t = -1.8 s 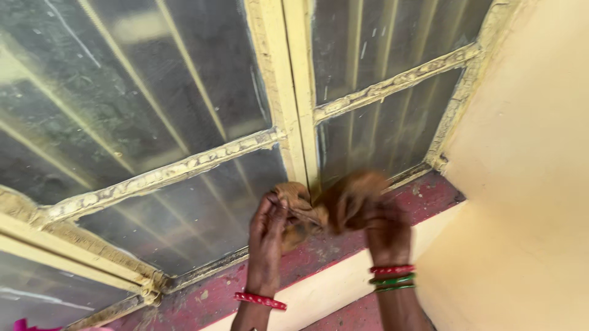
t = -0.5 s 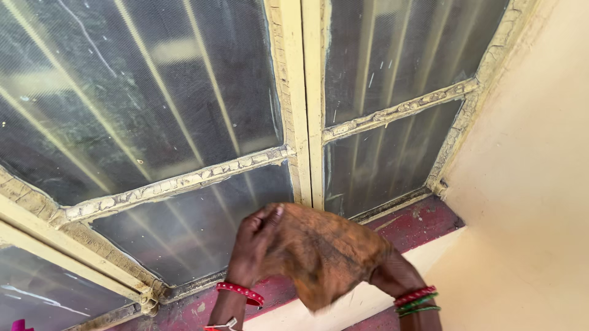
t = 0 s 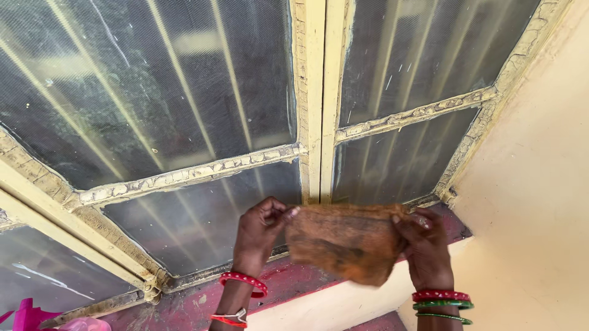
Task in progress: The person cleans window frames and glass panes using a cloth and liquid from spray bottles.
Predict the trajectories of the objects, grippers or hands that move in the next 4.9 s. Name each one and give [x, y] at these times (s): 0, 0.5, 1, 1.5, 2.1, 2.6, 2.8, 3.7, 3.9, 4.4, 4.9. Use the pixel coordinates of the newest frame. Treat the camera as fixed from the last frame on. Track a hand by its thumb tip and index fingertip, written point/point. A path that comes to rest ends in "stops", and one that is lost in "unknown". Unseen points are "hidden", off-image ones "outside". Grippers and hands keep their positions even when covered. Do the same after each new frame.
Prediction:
brown cleaning cloth: [344, 242] [355, 246] [346, 254] [346, 247] [337, 234] [318, 245] [315, 244] [317, 238] [294, 235] [254, 271] [217, 285]
left hand: [295, 213]/[290, 215] [309, 225]/[304, 214] [313, 217]/[302, 211] [346, 237]/[339, 212] [325, 207]/[325, 195] [274, 230]/[280, 234] [291, 228]/[302, 237] [286, 243]/[285, 232] [285, 232]/[287, 225] [238, 266]/[242, 259] outside/[116, 328]
right hand: [399, 221]/[409, 211] [406, 220]/[408, 209] [377, 218]/[382, 215] [363, 236]/[357, 218] [365, 248]/[360, 244] [376, 229]/[348, 227] [347, 229]/[328, 233] [318, 246]/[324, 226] [298, 257]/[295, 238] [268, 255]/[267, 253] [230, 279]/[239, 262]

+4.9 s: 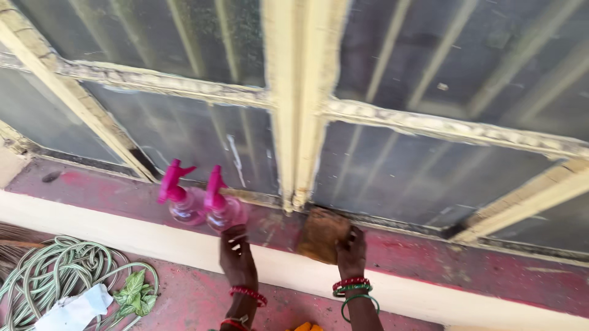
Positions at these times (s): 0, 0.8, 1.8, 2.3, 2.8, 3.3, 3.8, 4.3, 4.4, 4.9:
brown cleaning cloth: [323, 235] [313, 244] [308, 239] [323, 238] [323, 238] [323, 238] [320, 241] [324, 240] [322, 239] [316, 240]
pink spray bottle: [184, 200] [184, 200] [138, 244] [246, 273] [290, 270] [312, 292] [330, 308] [335, 317] [334, 315] [330, 311]
left hand: [245, 242]/[241, 229] [214, 238]/[204, 211] [152, 224]/[150, 220] [267, 251]/[265, 258] [313, 234]/[309, 238] [331, 256]/[319, 252] [313, 240]/[297, 227] [316, 238]/[302, 231] [316, 235]/[300, 228] [307, 238]/[303, 229]
right hand: [336, 237]/[349, 225] [300, 223]/[295, 210] [287, 225]/[280, 218] [291, 244]/[291, 229] [280, 276]/[317, 230] [313, 266]/[319, 254] [322, 284]/[323, 277] [316, 289]/[322, 276] [313, 287]/[322, 278] [312, 289]/[310, 275]

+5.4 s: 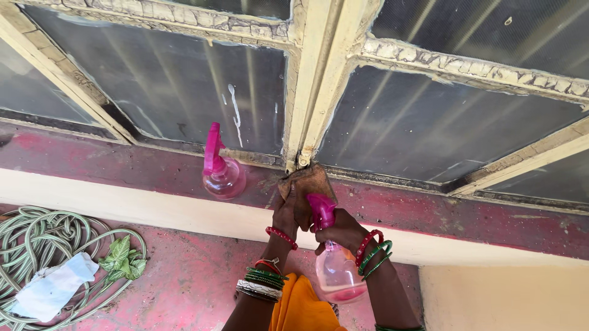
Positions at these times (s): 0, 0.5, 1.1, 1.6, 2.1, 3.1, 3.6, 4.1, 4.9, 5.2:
brown cleaning cloth: [306, 190] [310, 193] [302, 197] [297, 198] [284, 198] [242, 244] [263, 263] [296, 262] [319, 280] [342, 270]
pink spray bottle: [335, 255] [338, 254] [332, 254] [336, 264] [324, 262] [264, 172] [259, 164] [277, 180] stops
left hand: [292, 188]/[293, 177] [298, 187]/[301, 179] [292, 189]/[295, 180] [285, 189]/[288, 180] [272, 188]/[277, 181] [239, 221]/[246, 220] [263, 241]/[273, 233] [299, 232]/[295, 225] [349, 265]/[342, 259] [374, 281]/[364, 279]
right hand: [317, 236]/[311, 223] [319, 235]/[317, 224] [315, 237]/[314, 221] [316, 245]/[314, 226] [305, 244]/[302, 226] [258, 160]/[284, 134] [251, 168]/[293, 126] [290, 190]/[326, 143] [298, 313]/[283, 293] outside

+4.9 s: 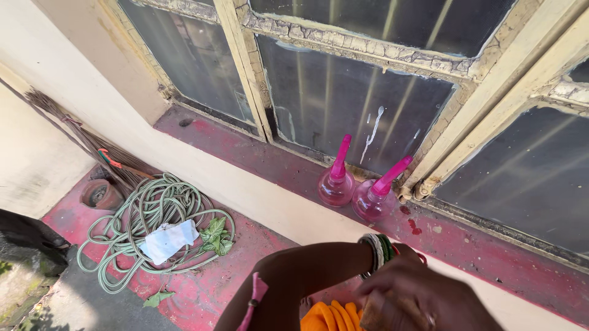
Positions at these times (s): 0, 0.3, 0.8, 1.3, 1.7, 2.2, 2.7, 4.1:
brown cleaning cloth: [387, 311] [414, 310] [448, 327] [564, 319] outside outside outside hidden
left hand: [425, 309]/[416, 300] outside [484, 330]/[472, 325] outside/[586, 277] outside outside outside unknown
right hand: [376, 315]/[365, 292] outside/[314, 321] outside/[543, 303] [577, 323]/[576, 305] outside outside outside unknown

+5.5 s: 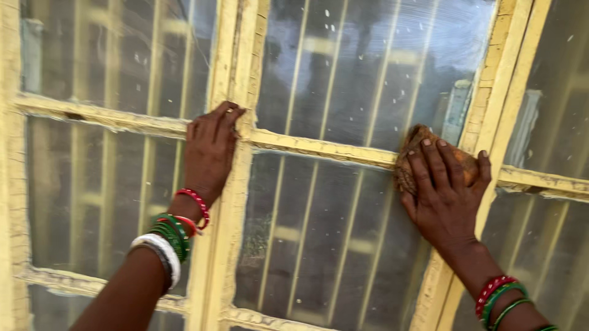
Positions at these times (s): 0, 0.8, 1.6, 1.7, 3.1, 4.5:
brown cleaning cloth: [433, 165] [424, 160] [263, 150] [252, 171] [253, 180] [261, 224]
left hand: [233, 132]/[239, 109] [227, 167]/[226, 136] [201, 179]/[197, 143] [195, 182]/[185, 143] [196, 184]/[188, 140] [213, 186]/[202, 154]
right hand: [405, 189]/[413, 154] [400, 188]/[407, 152] [241, 177]/[246, 135] [230, 201]/[228, 162] [252, 206]/[219, 191] [236, 245]/[235, 218]

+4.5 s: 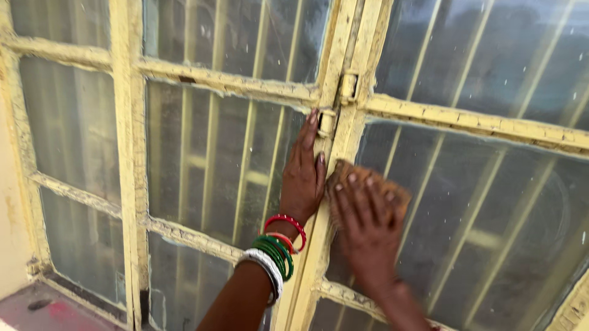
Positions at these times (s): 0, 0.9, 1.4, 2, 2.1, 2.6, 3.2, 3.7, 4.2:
brown cleaning cloth: [368, 195] [348, 248] [371, 258] [348, 299] [348, 304] [333, 289] [349, 277] [359, 251] [348, 308]
left hand: [321, 152]/[314, 117] [324, 155]/[313, 127] [329, 156]/[315, 131] [328, 158]/[313, 133] [330, 158]/[314, 132] [325, 159]/[310, 132] [323, 161]/[309, 128] stops
right hand: [339, 214]/[341, 187] [331, 269]/[325, 238] [368, 281]/[348, 264] [332, 316]/[320, 294] outside/[321, 307] [315, 308]/[309, 280] [339, 294]/[322, 270] [356, 278]/[336, 246] outside/[323, 308]

